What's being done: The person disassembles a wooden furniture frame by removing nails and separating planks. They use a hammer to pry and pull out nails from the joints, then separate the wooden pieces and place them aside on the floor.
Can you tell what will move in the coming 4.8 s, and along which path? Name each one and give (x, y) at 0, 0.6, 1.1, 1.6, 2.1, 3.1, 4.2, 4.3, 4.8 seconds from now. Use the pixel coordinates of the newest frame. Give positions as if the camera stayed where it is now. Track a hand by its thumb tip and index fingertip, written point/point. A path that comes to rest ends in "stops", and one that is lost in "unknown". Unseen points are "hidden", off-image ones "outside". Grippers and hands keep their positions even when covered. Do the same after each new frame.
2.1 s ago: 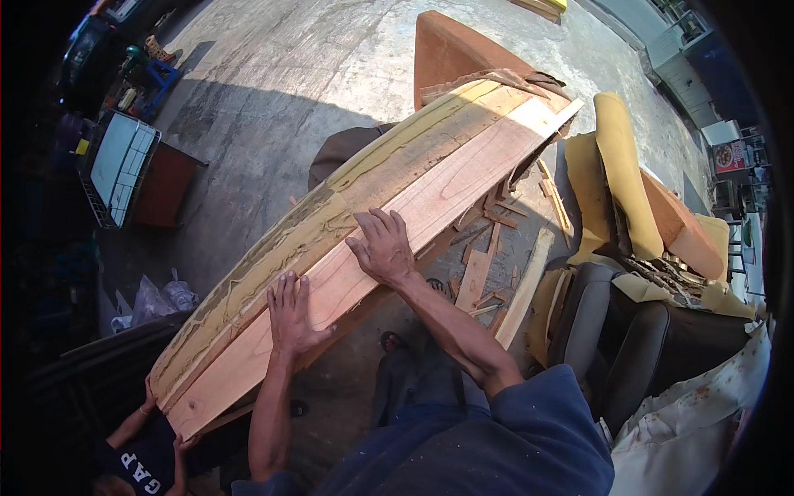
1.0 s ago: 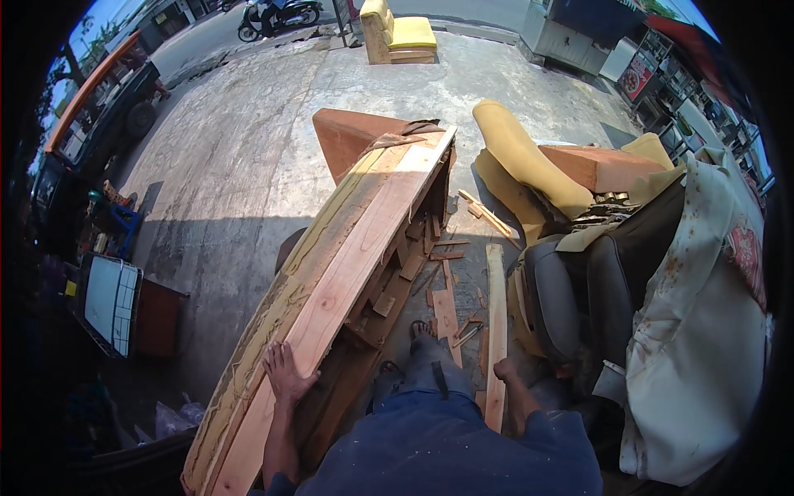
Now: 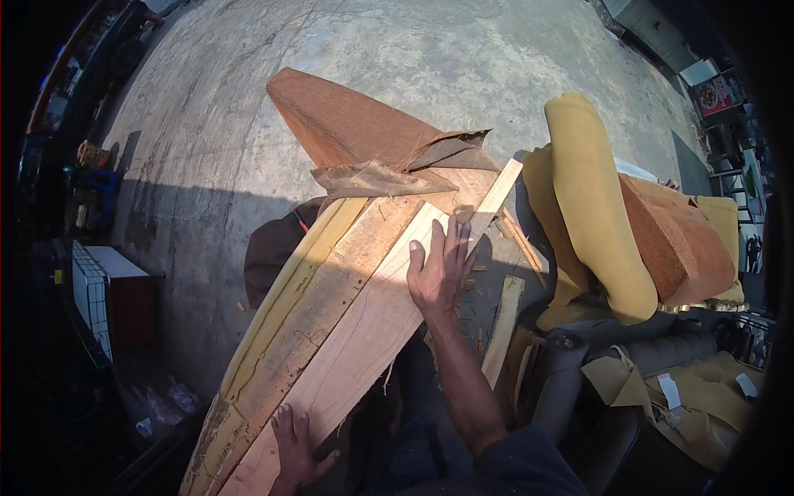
left hand: (338, 455)/(303, 415) (409, 363)/(399, 313) (407, 356)/(397, 310) (405, 348)/(392, 303) (400, 338)/(389, 289) outside outside outside outside
right hand: (420, 246)/(441, 225) (381, 212)/(398, 178) (519, 220)/(521, 223) (508, 242)/(512, 238) (428, 450)/(424, 449) outside outside outside outside

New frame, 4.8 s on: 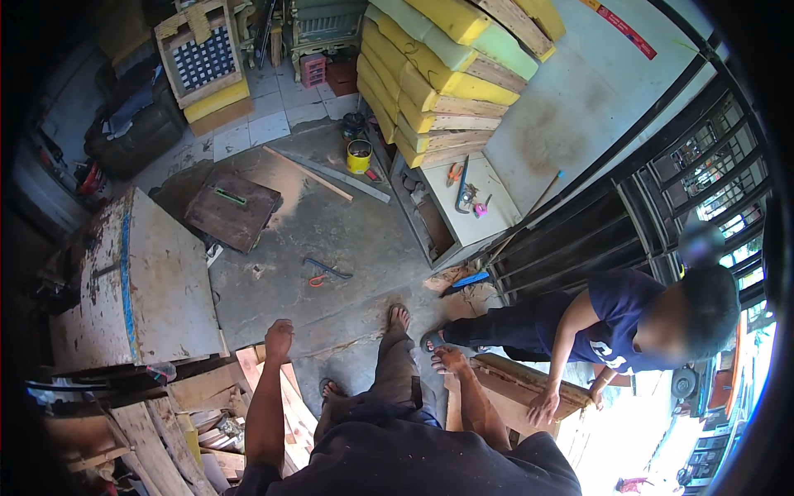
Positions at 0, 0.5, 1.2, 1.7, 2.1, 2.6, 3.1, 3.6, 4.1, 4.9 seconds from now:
small handful of nails: hidden (468, 192) (468, 192) (468, 192) (472, 192) (468, 186) (466, 184) (481, 194) (478, 192) (357, 264)
left hand: (284, 328)/(288, 327) (340, 370)/(337, 372) (353, 331)/(353, 336) (347, 332)/(348, 336) (349, 346)/(349, 350) (349, 333)/(349, 336) (356, 328)/(357, 332) (359, 328)/(360, 332) (356, 327)/(357, 331) (341, 268)/(353, 271)
right hand: (434, 348)/(432, 350) (470, 214)/(470, 212) (485, 203)/(485, 207) (475, 197)/(478, 200) (478, 202)/(478, 202) (464, 191)/(466, 192) (464, 187)/(466, 190) (484, 196)/(482, 195) (476, 197)/(480, 199) (374, 252)/(374, 247)

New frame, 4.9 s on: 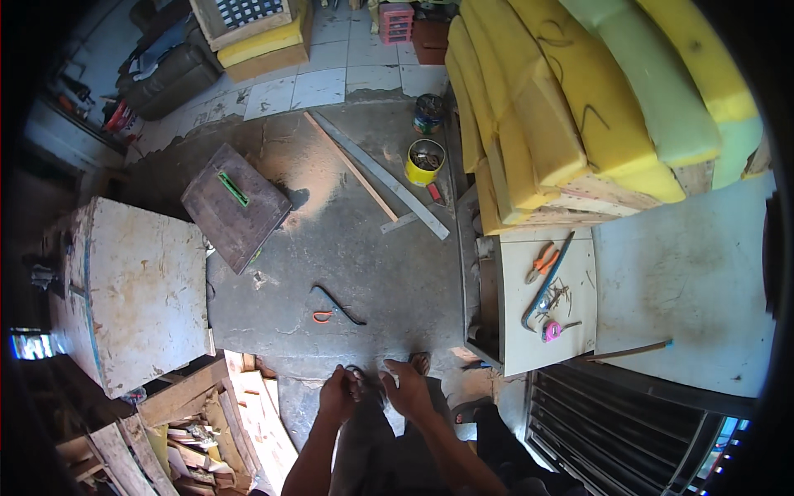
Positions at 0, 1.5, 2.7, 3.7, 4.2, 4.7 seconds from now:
small handful of nails: (355, 382) hidden (324, 391) outside outside hidden
left hand: (338, 367)/(352, 378) (334, 330)/(341, 335) (340, 387)/(348, 380) (404, 463)/(407, 459) outside outside
right hand: (383, 373)/(388, 360) (421, 175)/(426, 178) (335, 365)/(336, 364) (282, 370)/(282, 366) (276, 442)/(280, 438) outside

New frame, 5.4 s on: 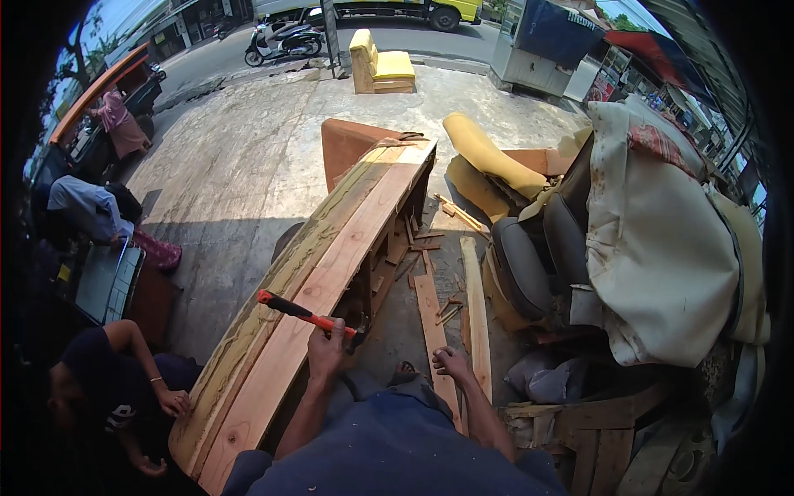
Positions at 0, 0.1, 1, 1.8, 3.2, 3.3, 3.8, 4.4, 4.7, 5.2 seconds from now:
claw hammer with orange and black handle: (315, 319) (353, 296) (476, 242) (435, 160) (440, 152) (439, 153) (464, 175) (463, 187) (462, 182) (465, 171)
single long steel nail: hidden hidden hidden hidden hidden hidden (414, 158) (432, 158) stops
left hand: (337, 319)/(339, 326) (376, 298)/(373, 303) (426, 193)/(413, 183) (416, 184)/(405, 168) (404, 179)/(399, 172) (403, 177)/(399, 172) (406, 161)/(404, 162) (427, 164)/(423, 170) stops
right hand: (436, 355)/(433, 360) (429, 321)/(418, 336) (475, 237)/(472, 240) (436, 178)/(431, 182) (436, 170)/(430, 172) (427, 167)/(421, 170) (445, 206)/(439, 207) (439, 224)/(436, 226) (439, 219)/(437, 221) (444, 201)/(439, 207)

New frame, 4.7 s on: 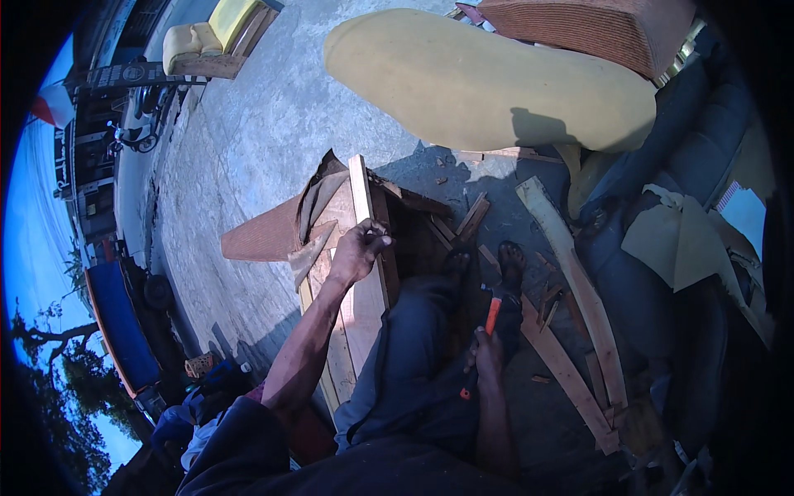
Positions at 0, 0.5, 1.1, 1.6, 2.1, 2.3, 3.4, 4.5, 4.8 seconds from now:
claw hammer with orange and black handle: (485, 335) (479, 313) (416, 270) (457, 270) (461, 262) (429, 278) (456, 279) (503, 291) (540, 301)
single long steel nail: (386, 236) (385, 216) (387, 223) (381, 227) (381, 227) (381, 227) (381, 227) hidden hidden
left hand: (388, 240)/(387, 235) (387, 223)/(384, 219) (389, 228)/(387, 224) (358, 170)/(350, 170) (373, 178)/(358, 173) (373, 178)/(359, 178) (371, 178)/(357, 181) (378, 178)/(362, 182) (377, 185)/(363, 190)
right hand: (480, 328)/(477, 333) (470, 313)/(468, 317) (422, 262)/(419, 264) (453, 262)/(447, 263) (459, 258)/(449, 262) (440, 268)/(432, 274) (454, 280)/(446, 289) (452, 286)/(439, 295) (515, 289)/(500, 290)

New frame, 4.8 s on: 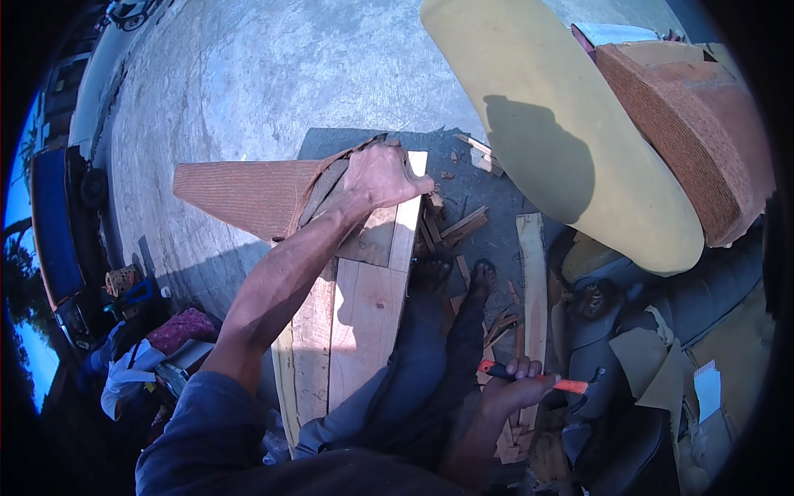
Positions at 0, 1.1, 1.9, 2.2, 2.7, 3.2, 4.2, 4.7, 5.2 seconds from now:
claw hammer with orange and black handle: (546, 382) (421, 311) (314, 250) (316, 235) (377, 268) (329, 237) (399, 266) (392, 235) (469, 334)
left hand: (419, 190)/(393, 183) (301, 222)/(292, 222) (308, 247)/(305, 248) (304, 242)/(301, 244) (311, 249)/(309, 250) (305, 243)/(303, 245) (311, 240)/(309, 242) (306, 243)/(303, 246) (284, 242)/(283, 242)
right hand: (527, 362)/(511, 356) (434, 332)/(450, 310) (322, 270)/(342, 252) (328, 267)/(347, 245) (379, 279)/(385, 258) (328, 263)/(353, 244) (393, 276)/(412, 267) (382, 262)/(423, 267) (467, 345)/(471, 348)

